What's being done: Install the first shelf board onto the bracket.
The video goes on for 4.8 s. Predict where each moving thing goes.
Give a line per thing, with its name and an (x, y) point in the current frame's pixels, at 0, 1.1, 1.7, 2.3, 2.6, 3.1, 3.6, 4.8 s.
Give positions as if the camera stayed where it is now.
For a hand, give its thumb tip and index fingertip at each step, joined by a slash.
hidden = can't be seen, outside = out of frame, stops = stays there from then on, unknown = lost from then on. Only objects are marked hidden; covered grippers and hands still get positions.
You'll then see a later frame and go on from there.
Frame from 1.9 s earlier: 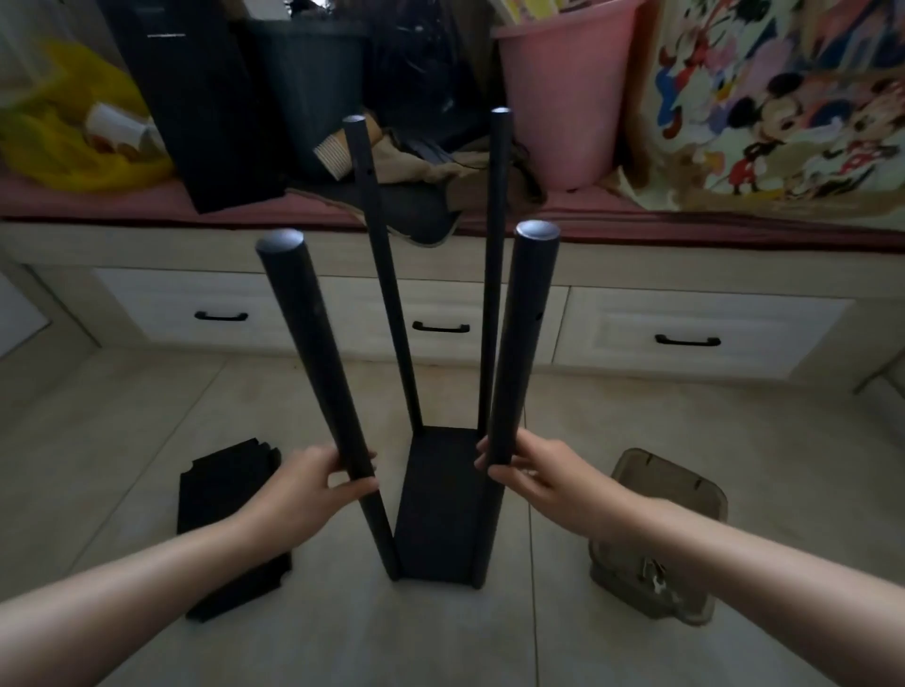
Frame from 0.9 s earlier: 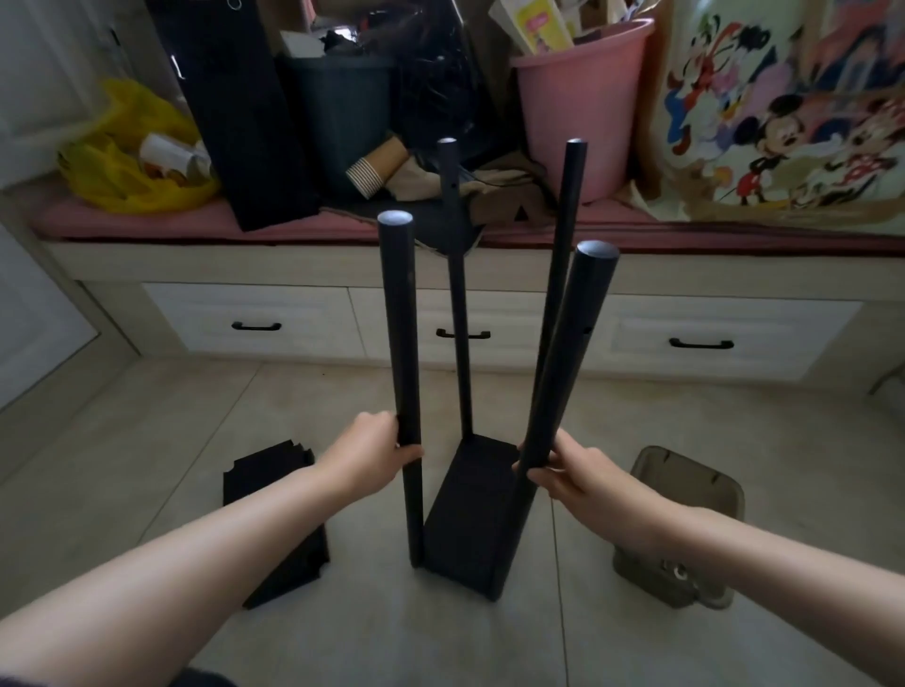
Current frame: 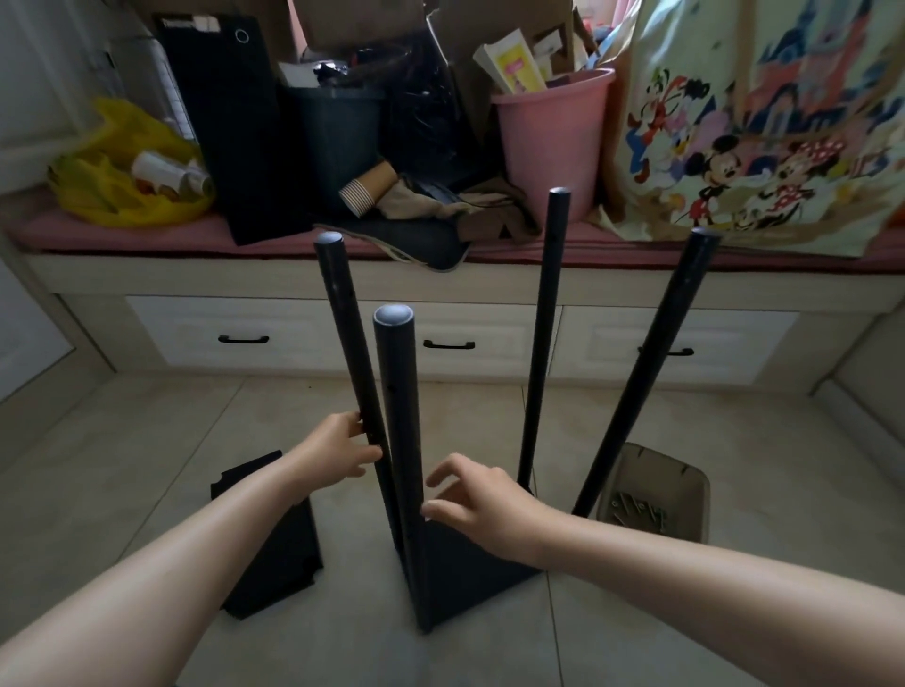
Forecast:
black four-pole rack frame: (474, 460) (475, 444) stops
black notched shelf board: (269, 535) (269, 535) (269, 535) (269, 535) (269, 535) (259, 526) (260, 527) (341, 500)
left hand: (382, 452)/(384, 421) (399, 420)/(394, 393) (393, 400)/(387, 376) (324, 446)/(327, 438) (237, 533)/(241, 523) (225, 589)/(212, 581) (237, 582)/(223, 585) (169, 465)/(196, 483)
right hand: (419, 506)/(424, 487) (618, 416)/(619, 392) (595, 410)/(596, 383) (566, 487)/(571, 497) (464, 529)/(475, 541) (324, 559)/(339, 548) (299, 557)/(304, 559) (455, 448)/(442, 460)

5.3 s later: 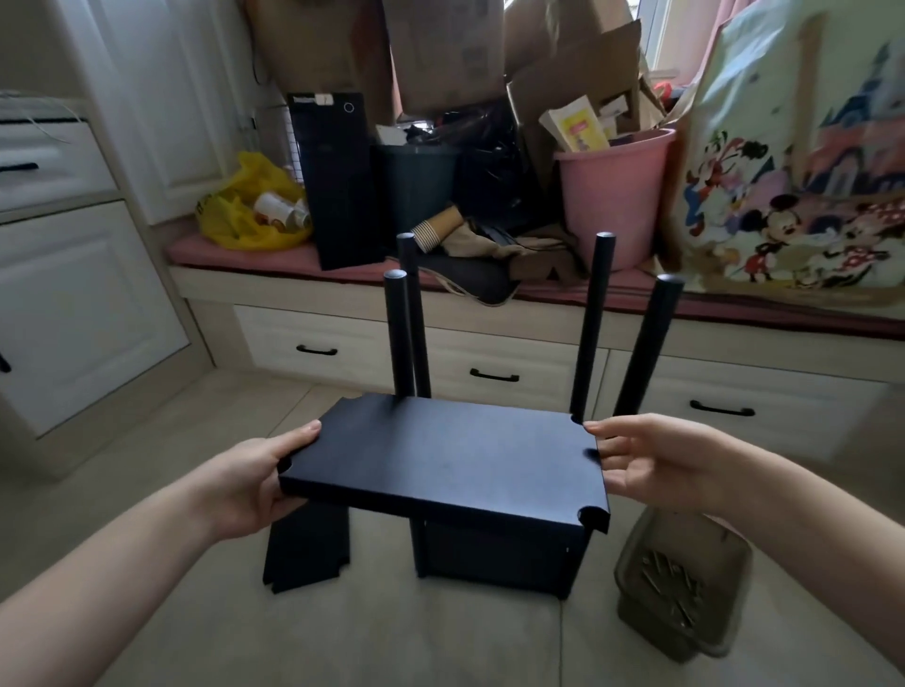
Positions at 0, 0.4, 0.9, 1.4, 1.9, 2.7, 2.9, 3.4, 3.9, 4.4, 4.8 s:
black notched shelf board: (450, 456) (461, 385) (517, 269) (526, 229) (529, 252) (527, 260) (524, 263) (524, 267) (539, 276) (527, 273) (519, 264)
left hand: (323, 426)/(335, 444) (310, 373)/(327, 375) (338, 253)/(358, 251) (377, 205)/(393, 211) (397, 235)/(422, 234) (395, 250)/(405, 241) (395, 251)/(404, 246) (404, 251)/(411, 251) (416, 251)/(433, 267) (396, 244)/(407, 256) (404, 229)/(417, 250)
right hand: (581, 441)/(561, 451) (606, 407)/(597, 411) (691, 277)/(678, 287) (663, 219)/(658, 233) (650, 247)/(636, 253) (655, 251)/(638, 258) (651, 247)/(633, 253) (648, 261)/(642, 267) (656, 269)/(643, 272) (642, 258)/(632, 258) (629, 250)/(616, 251)

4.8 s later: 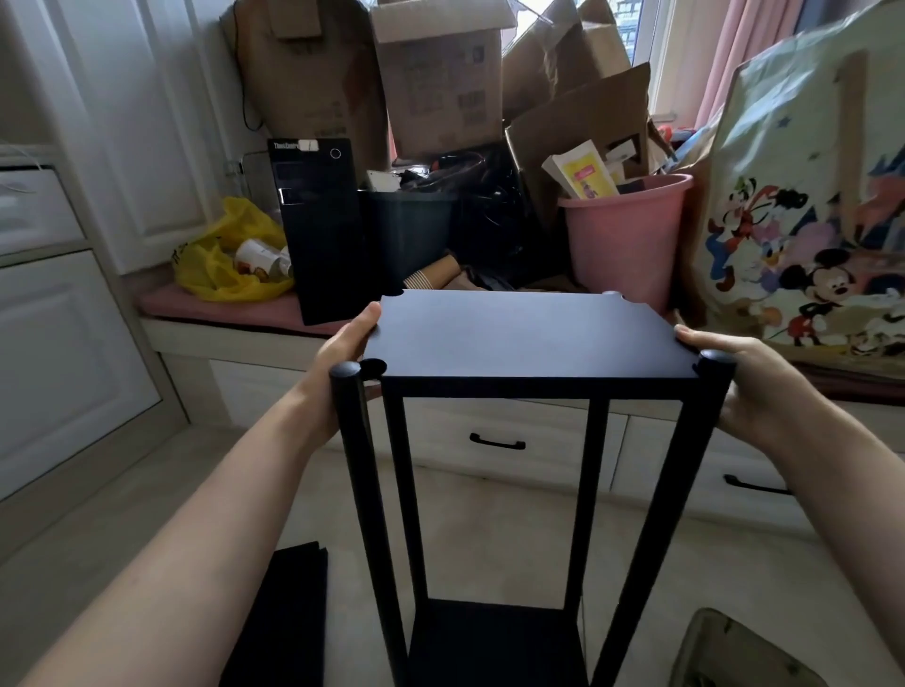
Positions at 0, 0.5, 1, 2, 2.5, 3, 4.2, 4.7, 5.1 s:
black notched shelf board: (526, 339) (538, 367) (529, 321) (527, 340) (523, 332) (519, 319) (510, 380) (505, 393) (506, 394)
left hand: (382, 305)/(400, 326) (409, 325)/(411, 328) (382, 304)/(369, 274) (373, 311)/(381, 328) (363, 310)/(394, 339) (370, 321)/(395, 331) (390, 382)/(397, 388) (398, 384)/(413, 393) (398, 389)/(411, 391)
right hand: (670, 332)/(653, 333) (675, 334)/(640, 344) (680, 310)/(647, 321) (668, 333)/(629, 342) (669, 298)/(633, 321) (660, 282)/(627, 301) (638, 366)/(615, 372) (638, 386)/(637, 402) (708, 364)/(655, 393)

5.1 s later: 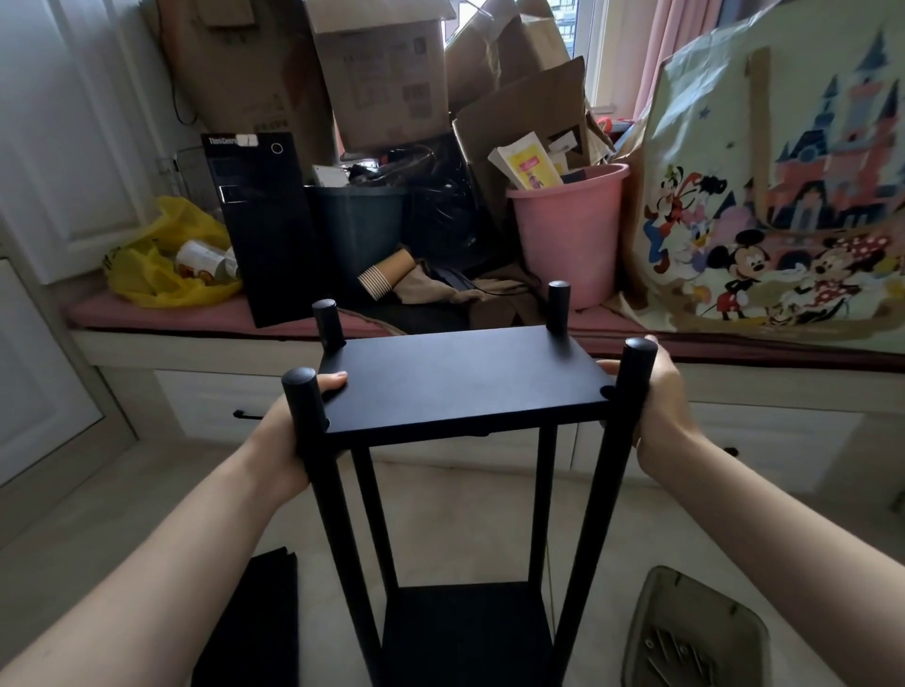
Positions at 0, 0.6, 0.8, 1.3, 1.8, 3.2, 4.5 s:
black four-pole rack frame: (464, 517) (464, 517) (464, 517) (464, 517) (464, 517) (469, 552) (478, 623)
black notched shelf board: (460, 381) (457, 406) (459, 412) (461, 416) (461, 447) (468, 512) (462, 559)
left hand: (351, 384)/(366, 385) (359, 406)/(379, 409) (364, 411)/(381, 415) (361, 416)/(379, 422) (364, 447)/(376, 454) (337, 537)/(345, 542) (507, 636)/(497, 620)
right hand: (642, 340)/(599, 370) (590, 403)/(592, 415) (590, 416)/(592, 428) (592, 412)/(589, 426) (585, 439)/(591, 453) (597, 530)/(593, 544) (594, 555)/(616, 523)

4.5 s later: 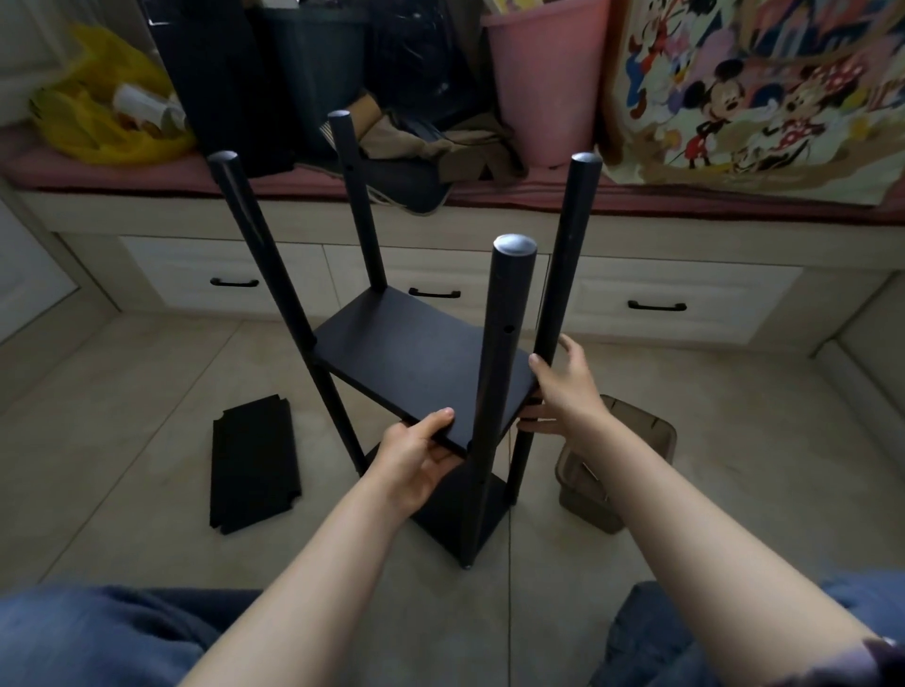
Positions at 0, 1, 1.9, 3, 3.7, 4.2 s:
black notched shelf board: (421, 364) (421, 368) (419, 372) (423, 376) (424, 385) (424, 385)
left hand: (455, 413)/(451, 409) (420, 392)/(411, 402) (421, 398)/(415, 405) (431, 327)/(406, 294) (399, 322)/(375, 313) (397, 322)/(377, 312)
right hand: (532, 357)/(555, 337) (520, 385)/(527, 372) (519, 392)/(527, 380) (518, 387)/(525, 372) (518, 390)/(522, 377) (517, 393)/(522, 381)

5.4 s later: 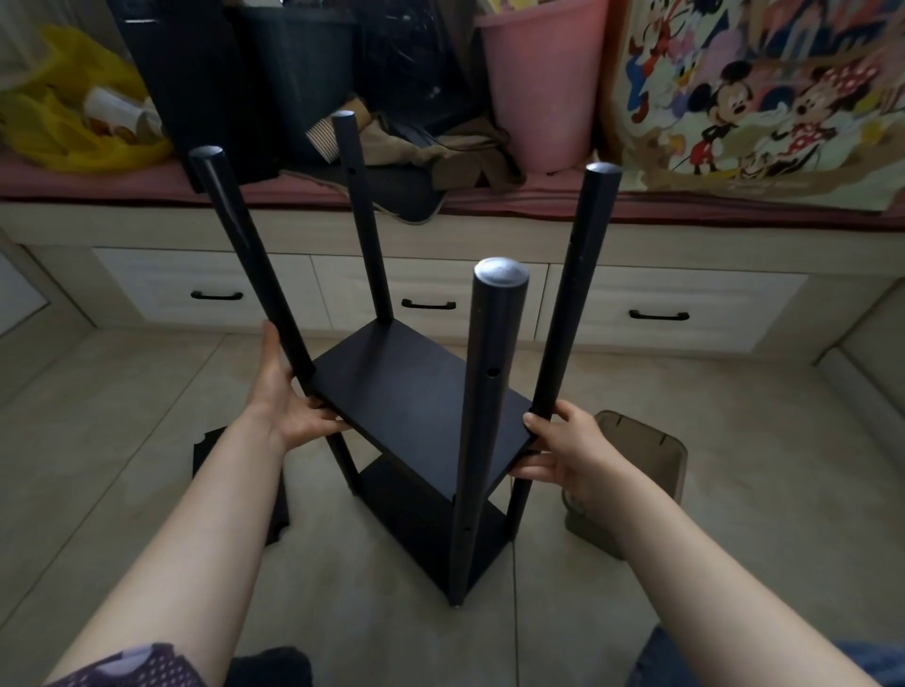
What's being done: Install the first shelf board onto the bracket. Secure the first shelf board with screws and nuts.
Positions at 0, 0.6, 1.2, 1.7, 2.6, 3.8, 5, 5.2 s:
black four-pole rack frame: (423, 428) (423, 427) (427, 431) (429, 419) (468, 387) (495, 378) (455, 413) (451, 420)
black notched shelf board: (417, 401) (417, 400) (421, 405) (420, 386) (459, 357) (495, 348) (443, 383) (441, 386)
left hand: (281, 315)/(318, 356) (307, 343)/(309, 365) (460, 469)/(467, 468) (480, 446)/(484, 440) (532, 452)/(512, 418) (557, 425)/(534, 397) (543, 478)/(519, 438) (543, 480)/(520, 443)
right hand: (524, 419)/(530, 403) (525, 418)/(529, 405) (534, 442)/(540, 426) (494, 424)/(490, 408) (556, 360)/(550, 351) (591, 486)/(594, 482) (556, 376)/(546, 373) (556, 366)/(550, 368)

